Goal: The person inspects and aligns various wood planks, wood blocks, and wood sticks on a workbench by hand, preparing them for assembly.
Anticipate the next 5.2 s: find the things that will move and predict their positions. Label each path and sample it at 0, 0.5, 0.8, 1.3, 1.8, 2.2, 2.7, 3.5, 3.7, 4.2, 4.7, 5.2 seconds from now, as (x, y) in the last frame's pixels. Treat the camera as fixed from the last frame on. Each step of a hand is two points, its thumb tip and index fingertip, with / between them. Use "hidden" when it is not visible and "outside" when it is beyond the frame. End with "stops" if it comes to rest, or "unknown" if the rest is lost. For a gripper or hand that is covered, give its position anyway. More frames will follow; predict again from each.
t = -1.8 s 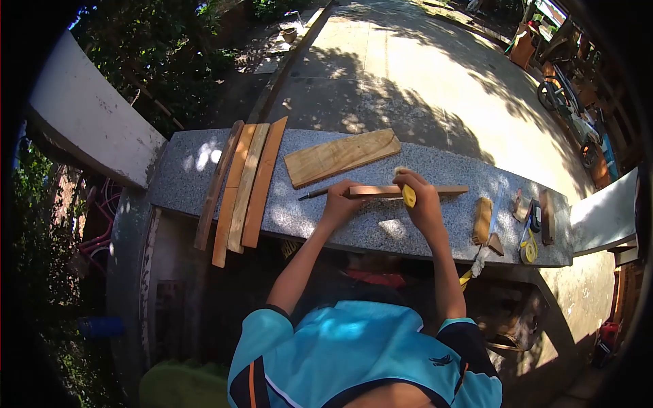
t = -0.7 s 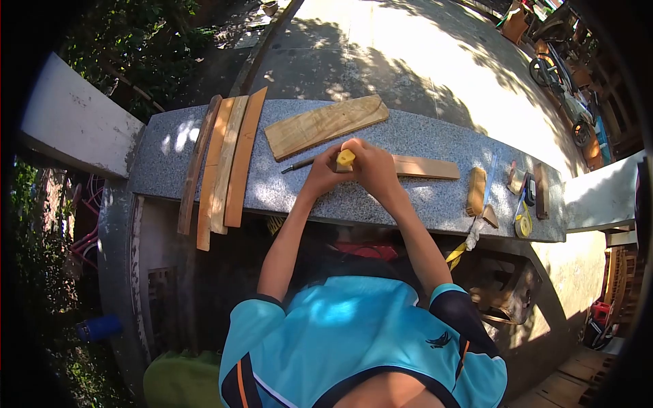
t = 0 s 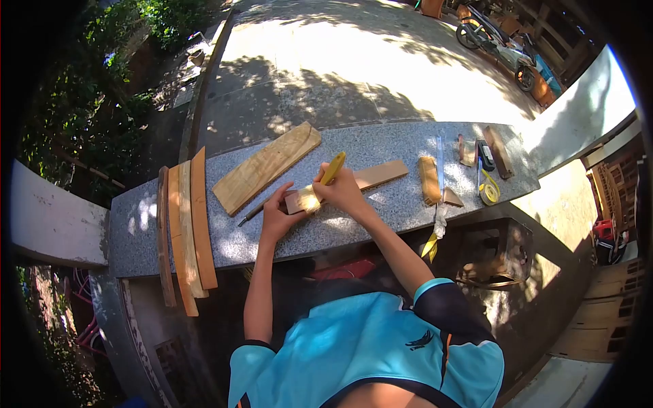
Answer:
yellow-handled paintbrush: (328, 175) (273, 197) (431, 151) (362, 178) (406, 154) (393, 160) (390, 180) (428, 157) (379, 178) (403, 130) (376, 208) (374, 210)
narrow reddish wood plank: (355, 183) (363, 181) (360, 180) (394, 187) (475, 182) (383, 165) (383, 159) (411, 163) (369, 168) (323, 194) (308, 172) (148, 240)
left hand: (307, 214)/(293, 184) (297, 205)/(285, 183) (298, 202)/(280, 177) (311, 214)/(302, 190) (337, 181)/(322, 151) (318, 83)/(333, 94) (332, 74)/(347, 75) (363, 78)/(383, 86) (338, 74)/(358, 80) (347, 88)/(369, 99) (339, 164)/(339, 142) (162, 230)/(146, 224)
right hand: (319, 182)/(322, 180) (278, 206)/(278, 200) (422, 152)/(422, 148) (347, 188)/(346, 185) (397, 148)/(397, 142) (381, 155)/(384, 155) (372, 182)/(375, 181) (404, 144)/(406, 141) (362, 167)/(368, 162) (406, 116)/(392, 118) (363, 204)/(361, 210) (364, 205)/(362, 209)

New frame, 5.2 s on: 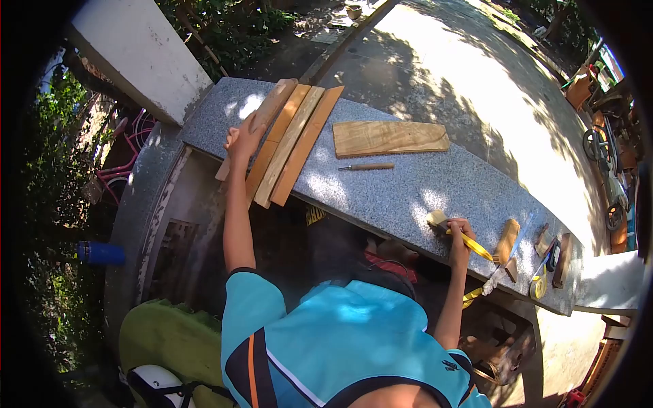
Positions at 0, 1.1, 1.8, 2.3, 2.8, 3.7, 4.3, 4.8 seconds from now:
yellow-handled paintbrush: (458, 235) (454, 235) (453, 227) (458, 226) (509, 184) (483, 226) (581, 241) (438, 231)
narrow reddish wood plank: (258, 124) (235, 117) stops
wide tan wood board: (391, 139) (391, 139) (391, 139) (384, 130) (423, 144) (441, 165) (488, 153) (489, 159)
bunch of long wood slats: (286, 141) (267, 134) (242, 122) stops
left hand: (264, 128)/(251, 113) (286, 141)/(286, 122) (337, 123)/(333, 98) (391, 147)/(397, 110) (436, 159)/(472, 137) (446, 188)/(473, 165) (477, 180)/(486, 136) (467, 114)/(513, 147)
right hand: (454, 224)/(449, 227) (449, 224)/(446, 224) (440, 226)/(449, 214) (446, 216)/(449, 213) (493, 165)/(495, 166) (469, 223)/(473, 209) (576, 223)/(590, 218) (432, 234)/(423, 217)

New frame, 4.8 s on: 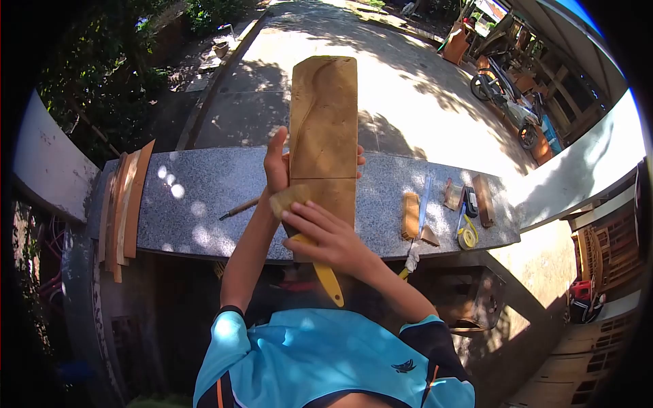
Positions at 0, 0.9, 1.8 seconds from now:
yellow-handled paintbrush: (308, 245) (332, 232) (406, 176)
wide tan wood board: (323, 158) (319, 170) (348, 176)
left hand: (283, 127)/(350, 133) (298, 161)/(316, 161) (356, 200)/(364, 160)
right hand: (305, 250)/(286, 238) (325, 231)/(311, 223) (391, 176)/(387, 167)

